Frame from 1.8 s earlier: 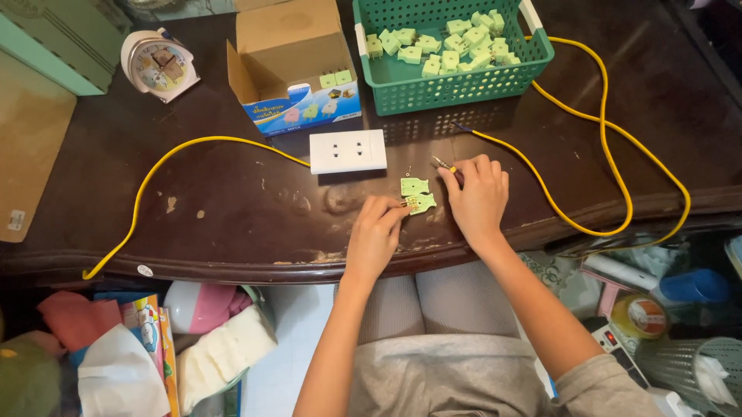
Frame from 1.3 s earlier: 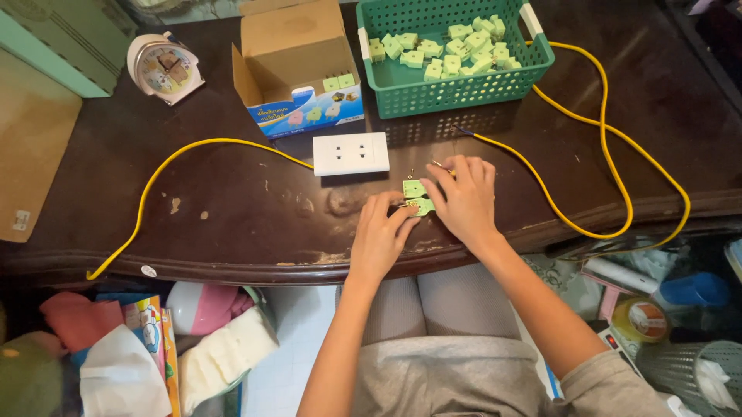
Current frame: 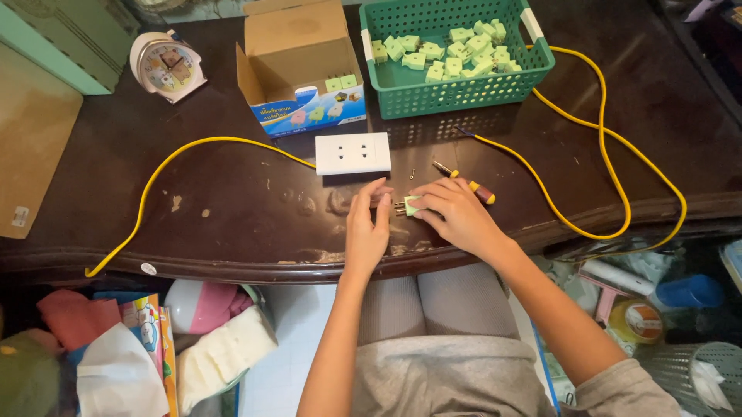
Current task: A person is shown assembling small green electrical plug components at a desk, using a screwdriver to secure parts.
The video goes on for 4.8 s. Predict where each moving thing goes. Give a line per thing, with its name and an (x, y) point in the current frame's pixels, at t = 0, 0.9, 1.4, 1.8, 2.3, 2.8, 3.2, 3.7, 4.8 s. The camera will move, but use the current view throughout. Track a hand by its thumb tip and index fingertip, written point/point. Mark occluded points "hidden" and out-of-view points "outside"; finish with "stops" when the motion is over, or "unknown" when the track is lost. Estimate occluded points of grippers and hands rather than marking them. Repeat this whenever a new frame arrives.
red and yellow screwdriver: (470, 185) (470, 185) (470, 185) (470, 185) (470, 185) (470, 185) (470, 185) (470, 185) (413, 189)
green two-pin plug: (414, 207) (431, 186) (406, 184) (414, 177) (398, 165) (386, 167) (387, 169) (383, 170) (378, 170)
left hand: (388, 198)/(385, 181) (409, 194)/(401, 196) (407, 185)/(398, 183) (407, 181)/(411, 173) (399, 171)/(395, 165) (384, 171)/(381, 162) (383, 173)/(386, 167) (375, 173)/(383, 176) (372, 176)/(376, 170)
right hand: (415, 214)/(415, 209) (432, 193)/(435, 184) (415, 178)/(408, 174) (425, 175)/(418, 175) (401, 192)/(400, 167) (411, 171)/(414, 167) (392, 167)/(396, 168) (386, 190)/(381, 171) (402, 197)/(411, 183)

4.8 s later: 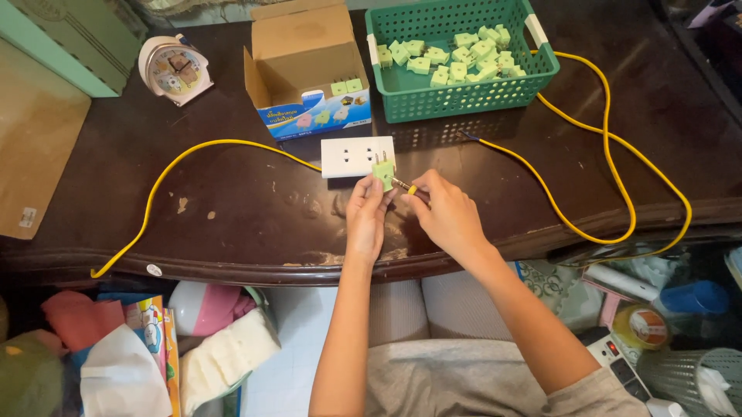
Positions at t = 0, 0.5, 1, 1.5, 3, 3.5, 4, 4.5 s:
green two-pin plug: (384, 174) (384, 174) (393, 176) (393, 176) (398, 178) stops
left hand: (377, 180)/(382, 174) (378, 181)/(382, 175) (389, 184)/(387, 170) (391, 183)/(388, 169) (397, 187)/(393, 173) stops
right hand: (408, 201)/(417, 188) (409, 197)/(414, 192) (414, 207)/(428, 190) (417, 189)/(412, 182) (415, 201)/(428, 192) (424, 189)/(420, 181) (413, 206)/(434, 192) (424, 188)/(424, 193)

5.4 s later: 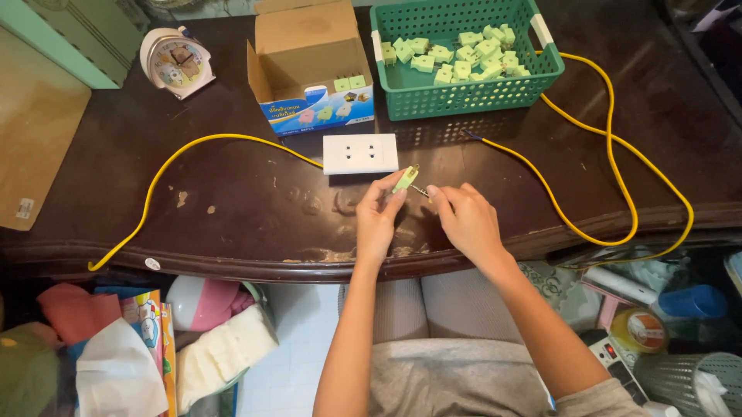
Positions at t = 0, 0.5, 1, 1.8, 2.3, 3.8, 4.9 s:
red and yellow screwdriver: (436, 200) (435, 205) (439, 222) (431, 215) (428, 211) (444, 191) (454, 179)
green two-pin plug: (406, 180) (407, 181) (410, 182) (402, 179) (405, 181) (417, 190) (428, 196)
left hand: (404, 190)/(403, 173) (405, 191)/(404, 174) (405, 192)/(406, 175) (395, 188)/(399, 172) (401, 189)/(402, 173) (410, 192)/(412, 171) (441, 215)/(423, 186)
right hand: (431, 193)/(432, 204) (423, 206)/(432, 209) (421, 195)/(422, 203) (424, 189)/(414, 215) (414, 204)/(420, 215) (425, 189)/(427, 196) (439, 182)/(442, 189)

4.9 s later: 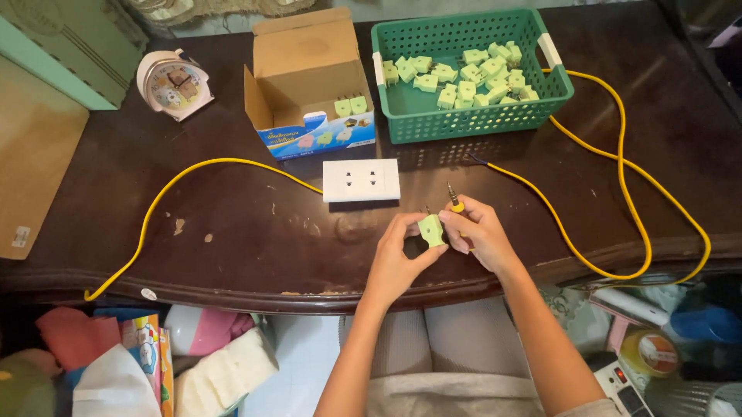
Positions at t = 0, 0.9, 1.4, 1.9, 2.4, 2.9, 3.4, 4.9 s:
green two-pin plug: (431, 229) (332, 49) (325, 102) (330, 111) (330, 110) stops
green two-pin plug: (466, 90) (466, 90) (466, 90) (466, 90) (466, 90) (466, 90) (466, 90) (448, 89)
left hand: (445, 251)/(426, 219) (345, 75)/(325, 40) (317, 106)/(318, 91) (322, 109)/(324, 104) (332, 119)/(324, 101) (329, 117)/(319, 100) (333, 58)/(328, 37) (440, 106)/(436, 111)

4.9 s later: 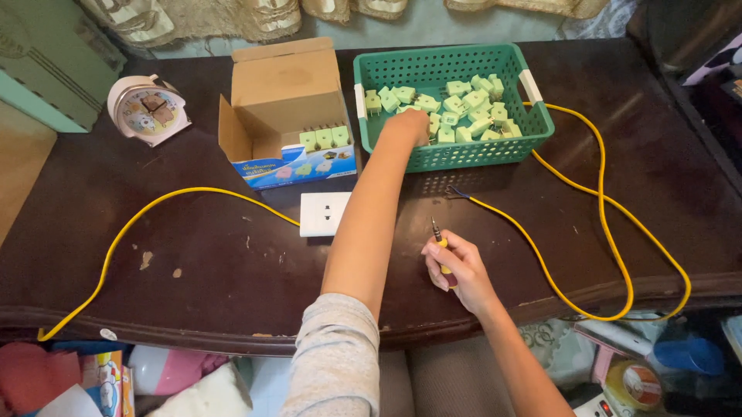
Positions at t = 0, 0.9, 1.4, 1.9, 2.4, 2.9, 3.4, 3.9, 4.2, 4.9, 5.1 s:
red and yellow screwdriver: (443, 249) (443, 251) (436, 249) (442, 247) (412, 248) (398, 256) (396, 253) stops
green two-pin plug: (431, 120) (393, 220) (387, 284) (385, 276) (391, 276) (391, 275) (390, 273) stops
left hand: (423, 137)/(420, 142) (407, 227)/(413, 191) (396, 281)/(387, 262) (393, 282)/(387, 256) (398, 288)/(388, 264) stops
right hand: (432, 245)/(425, 251) (438, 239)/(422, 241) (438, 250)/(429, 230) (434, 252)/(438, 227) (405, 251)/(415, 231) (396, 263)/(386, 245) (393, 258)/(399, 239) (411, 242)/(390, 227) (396, 254)/(402, 240) (391, 250)/(402, 235) (391, 249)/(400, 238)

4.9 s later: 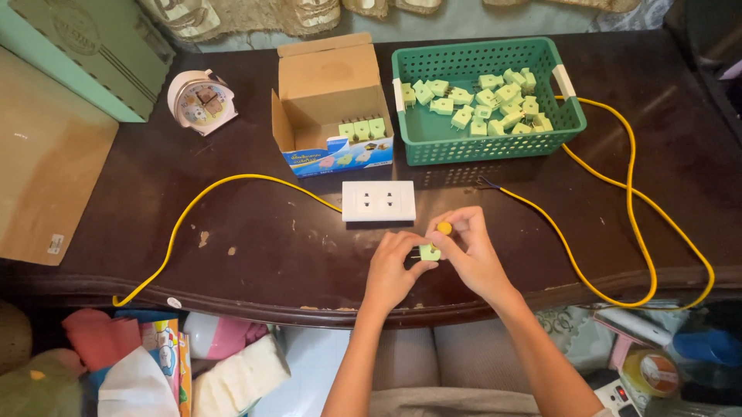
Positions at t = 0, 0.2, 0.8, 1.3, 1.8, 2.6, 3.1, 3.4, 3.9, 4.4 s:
red and yellow screwdriver: (441, 235) (442, 233) (441, 230) (440, 233) (429, 234) (446, 230) (446, 233) (440, 234) (456, 229) (449, 227)
left hand: (434, 267)/(429, 246) (434, 266)/(428, 245) (434, 265)/(428, 246) (437, 266)/(429, 247) (435, 267)/(428, 247) (435, 270)/(428, 249) (436, 268)/(430, 248) (435, 265)/(433, 246) (443, 255)/(437, 236) (444, 255)/(437, 236)
right hand: (435, 233)/(446, 220) (436, 232)/(444, 223) (455, 224)/(435, 205) (433, 233)/(444, 224) (429, 231)/(420, 221) (443, 227)/(452, 220) (448, 228)/(445, 218) (451, 223)/(434, 217) (456, 227)/(460, 208) (453, 214)/(447, 193)

